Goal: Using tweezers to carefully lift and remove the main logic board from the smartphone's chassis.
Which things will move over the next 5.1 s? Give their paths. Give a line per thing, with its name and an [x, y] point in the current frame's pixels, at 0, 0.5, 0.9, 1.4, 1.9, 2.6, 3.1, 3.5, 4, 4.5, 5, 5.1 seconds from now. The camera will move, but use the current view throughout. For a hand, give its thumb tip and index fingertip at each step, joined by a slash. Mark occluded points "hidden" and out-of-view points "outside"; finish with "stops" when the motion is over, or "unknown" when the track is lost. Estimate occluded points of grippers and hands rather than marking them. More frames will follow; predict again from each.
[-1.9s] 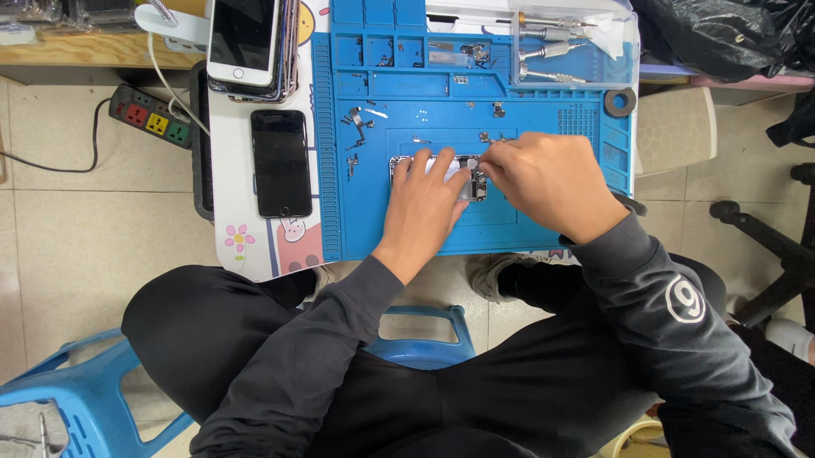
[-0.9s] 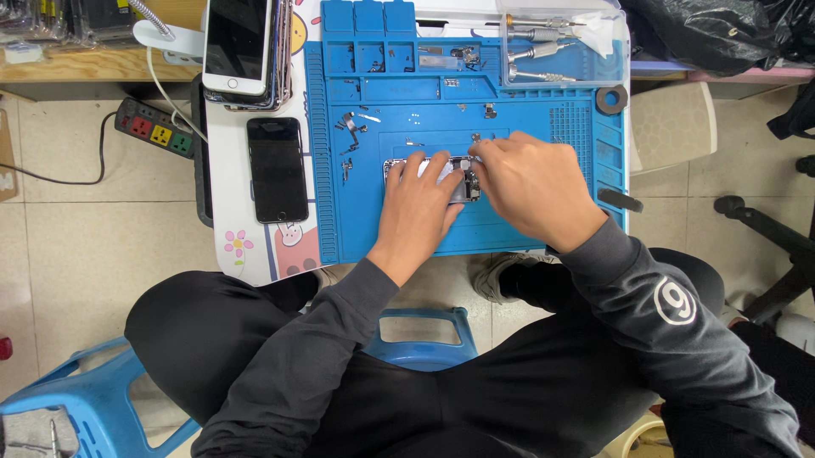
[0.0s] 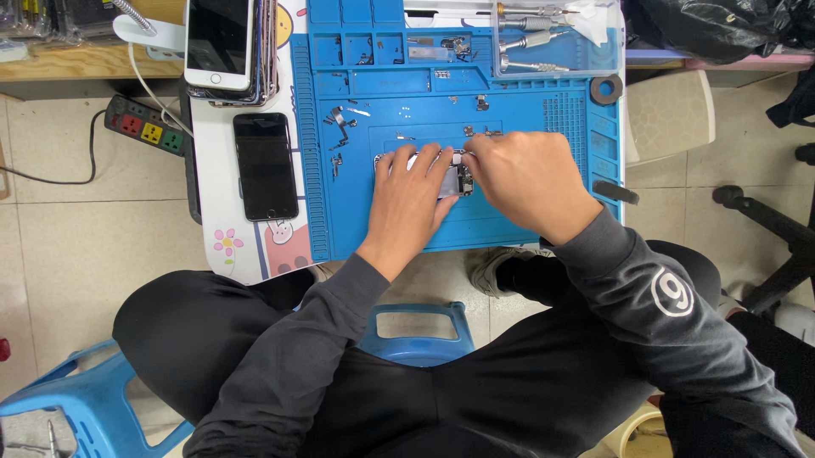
open smartphone chassis: [427, 176] [424, 175] [424, 175] [424, 175] [423, 176] [427, 175] [427, 174] [428, 187] [430, 198] stops
blue precision screwdriver: hidden hidden hidden hidden hidden [591, 152] [556, 160] [534, 188] [523, 188] [517, 186] [502, 184] [502, 183]
left hand: [451, 197]/[450, 152] [448, 200]/[449, 159] [446, 198]/[448, 160] [447, 196]/[443, 167] [446, 198]/[446, 165] [450, 194]/[444, 164] [451, 194]/[450, 162] [462, 199]/[452, 167] [463, 217]/[456, 179] [450, 203]/[449, 175] [477, 174]/[487, 173] [474, 174]/[482, 172]
right hand: [479, 158]/[480, 155] [478, 160]/[477, 157] [478, 160]/[473, 155] [476, 159]/[476, 159] [481, 161]/[478, 153] [601, 126]/[583, 152] [550, 156]/[542, 171] [526, 199]/[532, 191] [515, 204]/[526, 187] [512, 201]/[524, 187] [481, 184]/[478, 186] [479, 181]/[478, 182]

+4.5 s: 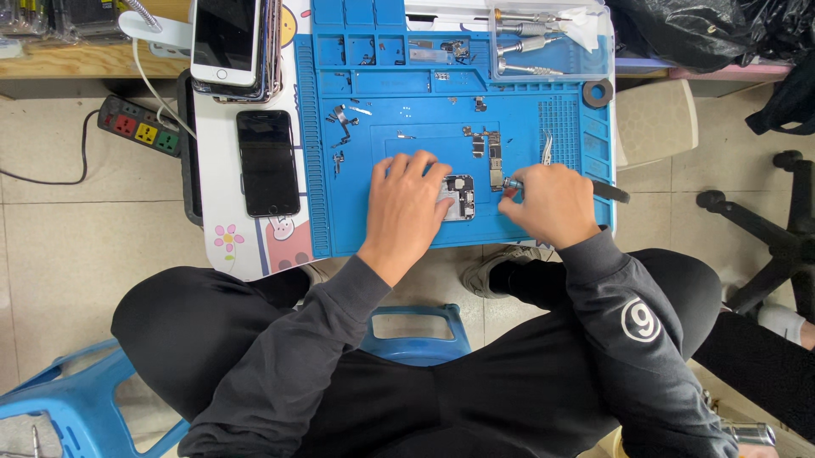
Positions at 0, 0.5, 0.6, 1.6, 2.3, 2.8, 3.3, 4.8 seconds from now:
blue precision screwdriver: [512, 186] [499, 181] [500, 180] [552, 160] [557, 150] [552, 159] [548, 162] [544, 161]
left hand: [448, 202]/[446, 174] [476, 171]/[485, 171] [473, 171]/[479, 170] [470, 156]/[470, 148] [484, 175]/[478, 171] [478, 172]/[476, 165] [476, 170]/[476, 164] [478, 175]/[482, 167]
right hand: [507, 200]/[518, 186] [479, 181]/[476, 183] [477, 178]/[476, 179] [551, 140]/[517, 128] [533, 145]/[526, 149] [522, 155]/[520, 158] [511, 159]/[514, 161] [510, 160]/[511, 163]

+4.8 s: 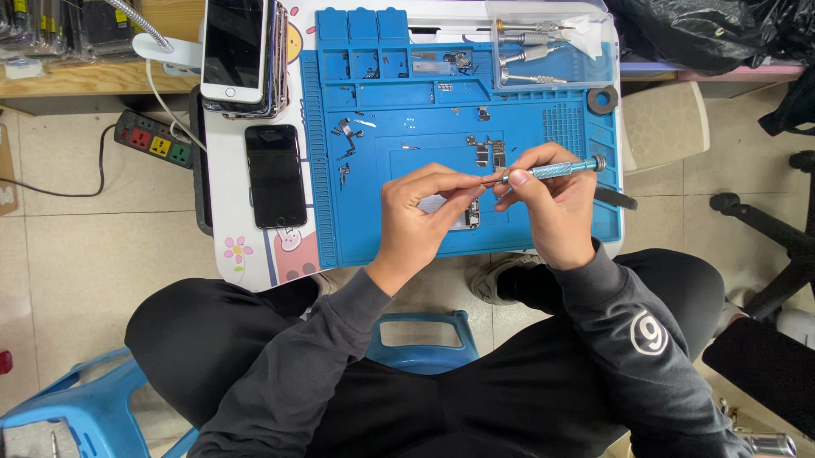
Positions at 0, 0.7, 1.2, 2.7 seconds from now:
blue precision screwdriver: [546, 172] [546, 171] [517, 164] [478, 174]
left hand: [480, 187]/[484, 179] [480, 185]/[482, 173] [447, 211]/[447, 193] [452, 215]/[449, 196]
right hand: [512, 171]/[513, 173] [510, 170]/[513, 171] [496, 155]/[494, 165] [460, 179]/[466, 181]

